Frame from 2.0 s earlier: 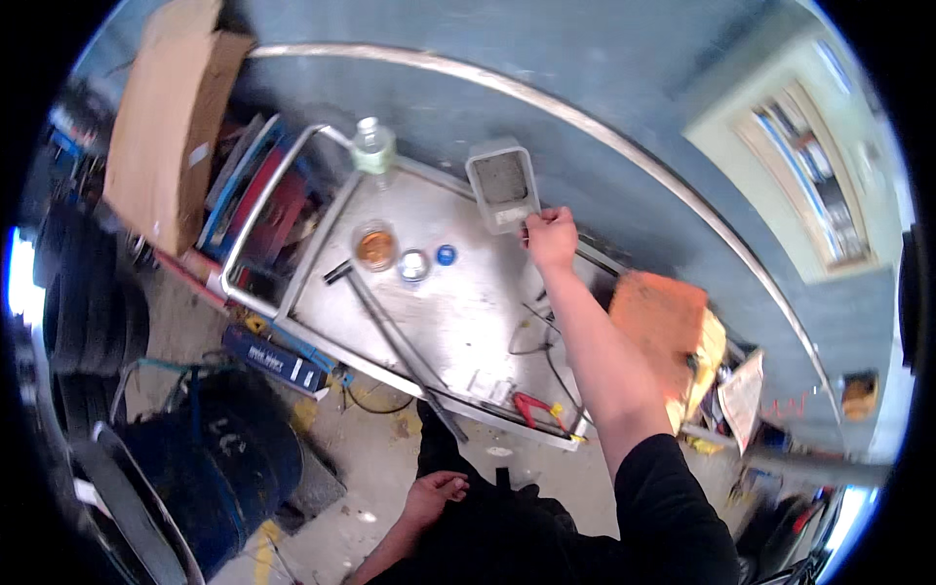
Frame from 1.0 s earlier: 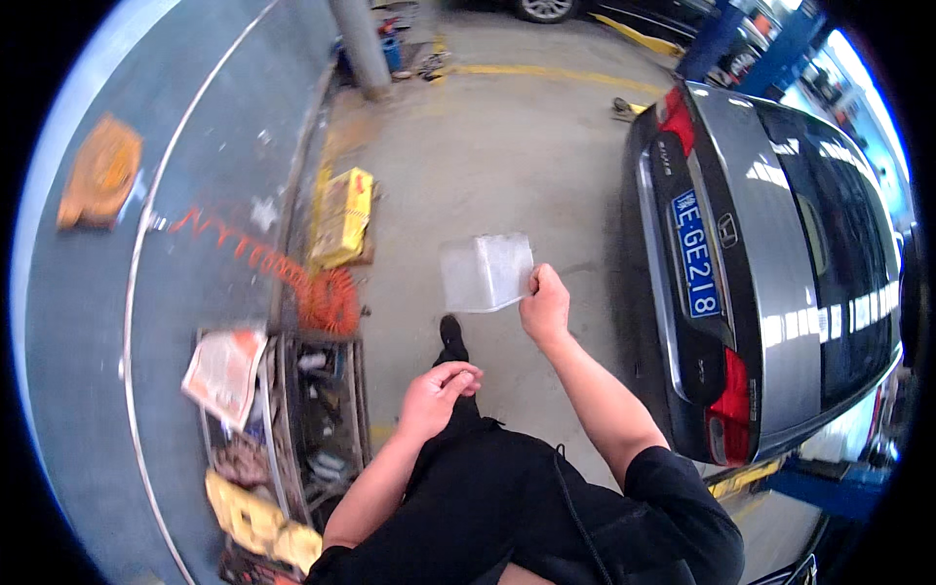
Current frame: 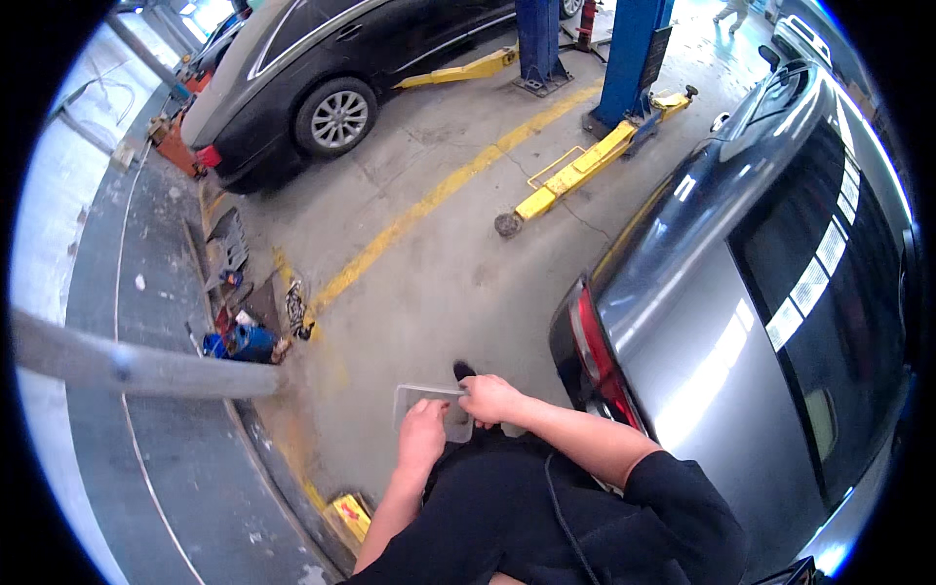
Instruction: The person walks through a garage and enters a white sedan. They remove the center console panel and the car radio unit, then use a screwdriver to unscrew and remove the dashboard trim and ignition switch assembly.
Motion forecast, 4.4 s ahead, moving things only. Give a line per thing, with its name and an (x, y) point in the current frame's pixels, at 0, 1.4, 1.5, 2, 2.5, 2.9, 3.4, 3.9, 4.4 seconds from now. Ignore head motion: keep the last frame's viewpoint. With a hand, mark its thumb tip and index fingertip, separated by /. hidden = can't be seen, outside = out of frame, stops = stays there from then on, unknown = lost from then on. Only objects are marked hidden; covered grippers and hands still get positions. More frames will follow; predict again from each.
clear plastic container: (434, 411) (529, 56) (547, 50) (601, 28) (637, 24) (648, 15) (642, 0) outside outside
left hand: (445, 411)/(446, 404) (449, 95)/(445, 100) (488, 65)/(486, 68) (596, 21)/(594, 33) (634, 19)/(632, 28) (644, 11)/(640, 16) outside outside outside
right hand: (467, 400)/(465, 393) (537, 58)/(540, 63) (550, 50)/(554, 56) (602, 29)/(603, 32) (637, 22)/(636, 26) (650, 13)/(655, 19) outside/(647, 1) outside outside

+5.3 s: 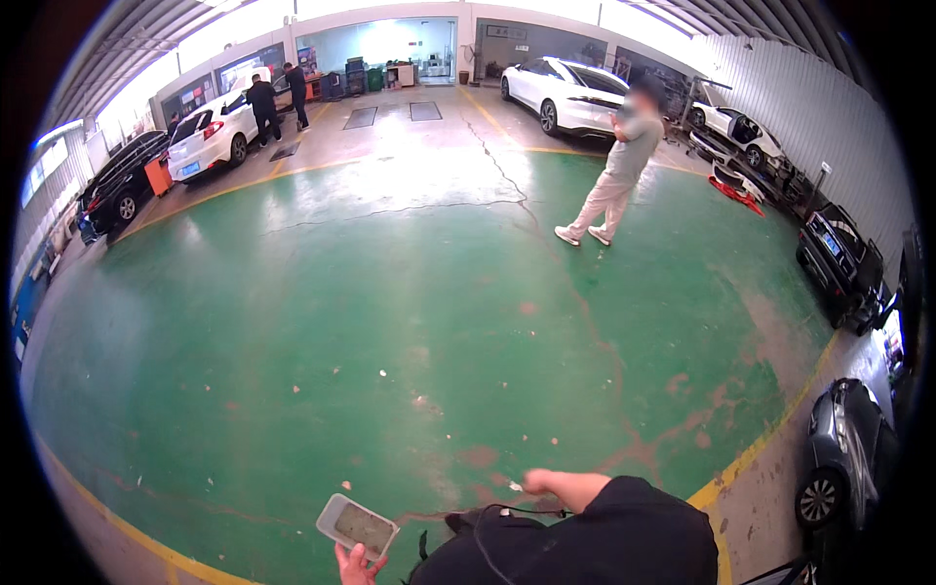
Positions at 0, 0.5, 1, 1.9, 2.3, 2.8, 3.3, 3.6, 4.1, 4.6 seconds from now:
clear plastic container: (358, 528) (255, 423) (191, 348) (143, 281) (137, 262) (143, 251) (135, 243) (128, 233) (128, 219) (129, 211)
left hand: (358, 556)/(344, 542) (241, 435)/(243, 432) (179, 351)/(184, 353) (136, 282)/(140, 284) (131, 263)/(135, 266) (136, 254)/(140, 254) (130, 242)/(131, 247) (126, 233)/(127, 237) (125, 220)/(125, 224) (127, 211)/(127, 215)
right hand: (519, 496)/(523, 493) (364, 410)/(370, 408) (335, 438)/(340, 443) (214, 352)/(222, 359) (178, 270)/(183, 272) (178, 280)/(181, 283) (174, 258)/(178, 261) (150, 202)/(152, 204) (165, 231)/(166, 232) (149, 206)/(150, 206)

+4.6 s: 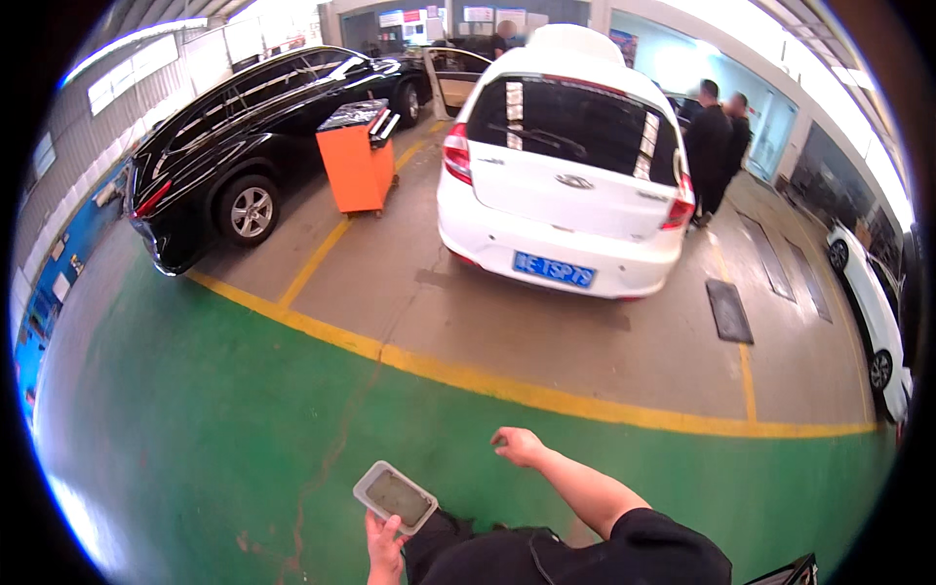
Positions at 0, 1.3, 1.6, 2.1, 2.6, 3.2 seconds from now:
clear plastic container: (395, 497) (368, 166) (395, 132) (418, 109) (449, 100) (474, 81)
left hand: (394, 519)/(377, 503) (364, 170)/(360, 178) (390, 134)/(388, 141) (413, 111)/(410, 117) (445, 101)/(442, 105) (463, 87)/(462, 94)
right hand: (501, 453)/(500, 444) (409, 186)/(410, 191) (415, 170)/(414, 175) (434, 134)/(434, 138) (454, 103)/(452, 109) (476, 86)/(478, 88)

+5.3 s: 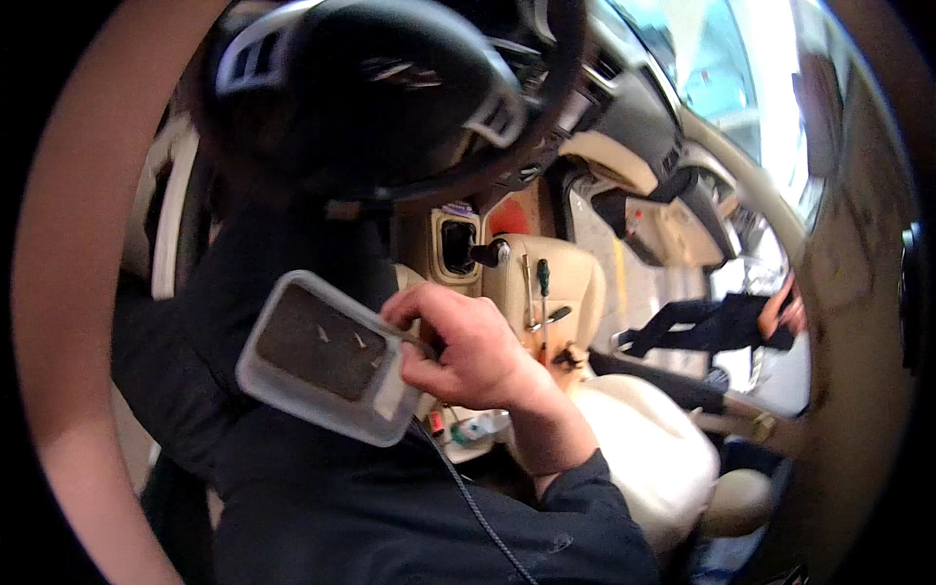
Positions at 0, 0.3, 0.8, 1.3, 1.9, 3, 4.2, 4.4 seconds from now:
clear plastic container: (331, 358) (517, 307) (598, 268) (577, 280) stops
black console trim panel: (532, 161) (532, 161) (532, 161) (532, 161) (532, 161) (516, 153) (601, 223) (610, 346)
right hand: (410, 349)/(400, 320) (550, 324)/(554, 307) (601, 289)/(602, 290) (583, 300)/(587, 297) (592, 245)/(606, 225) (539, 161)/(547, 151) (637, 252)/(627, 254) (601, 348)/(602, 348)

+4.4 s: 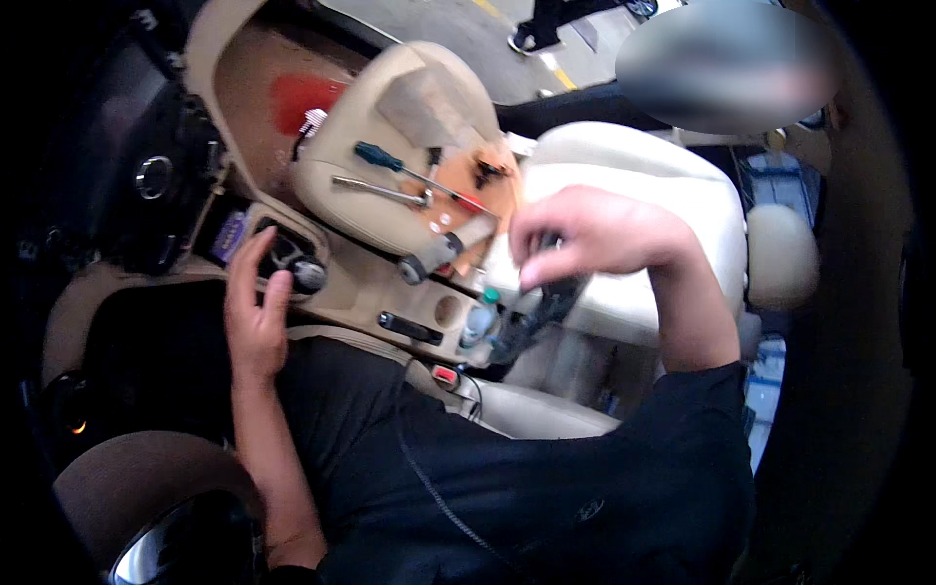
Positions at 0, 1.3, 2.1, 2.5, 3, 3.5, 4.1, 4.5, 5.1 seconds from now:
touchscreen car radio unit: (99, 135) (99, 135) (99, 135) (90, 143) (99, 142) (146, 145) (167, 145) (221, 167) (248, 148)
wiring harness with black plug: hidden hidden hidden hidden hidden hidden hidden (79, 147) (129, 139)
left hand: (277, 271)/(265, 230) (291, 300)/(260, 265) (275, 452)/(231, 399) unknown
right hand: (529, 281)/(530, 260) (579, 385)/(573, 382) (189, 81)/(198, 55) (157, 99)/(175, 69) (164, 75)/(175, 74) (231, 54)/(235, 64) (168, 181)/(248, 118) (250, 167)/(251, 122) (289, 142)/(275, 96)

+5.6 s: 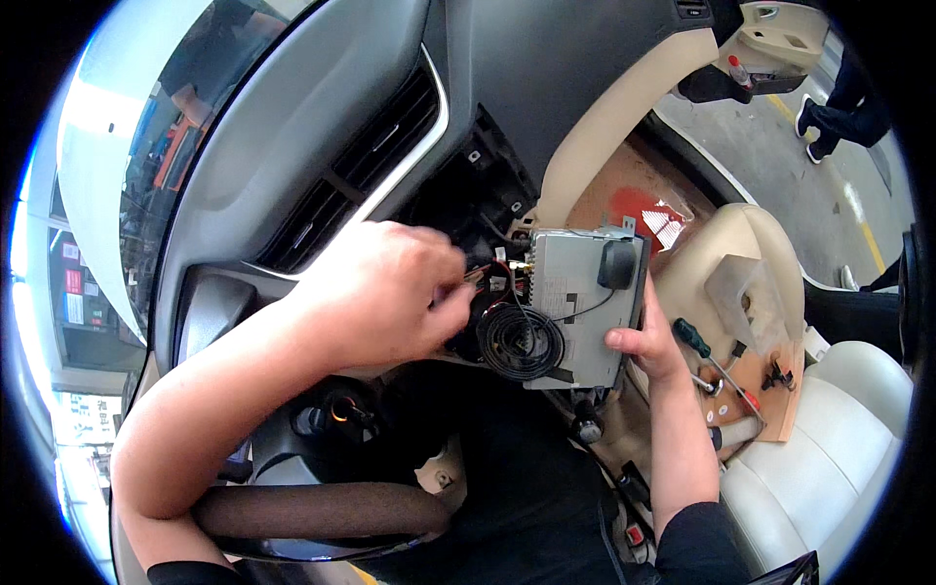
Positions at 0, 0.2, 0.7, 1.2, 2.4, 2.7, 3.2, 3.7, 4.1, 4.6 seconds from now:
touchscreen car radio unit: (581, 309) (580, 307) (584, 307) (582, 308) (564, 314) (567, 314) (639, 293) (645, 351) (634, 386) (631, 386)
wiring harness with black plug: (480, 278) (489, 271) (472, 285) (481, 283) (487, 282) (487, 284) (510, 279) (435, 331) (460, 367) hidden
left hand: (449, 304)/(436, 288) (496, 280)/(478, 262) (452, 333)/(426, 326) (489, 284)/(493, 260) (504, 301)/(489, 301) (504, 301)/(490, 303) (509, 291)/(490, 276) (421, 357)/(419, 328) (423, 338)/(433, 335) (515, 356)/(545, 315)
right hand: (616, 342)/(614, 244) (613, 339)/(608, 250) (616, 332)/(603, 258) (611, 334)/(589, 268) (598, 341)/(585, 254) (601, 337)/(587, 250) (672, 312)/(628, 265) (669, 382)/(647, 311) (655, 424)/(642, 344) (656, 423)/(638, 343)

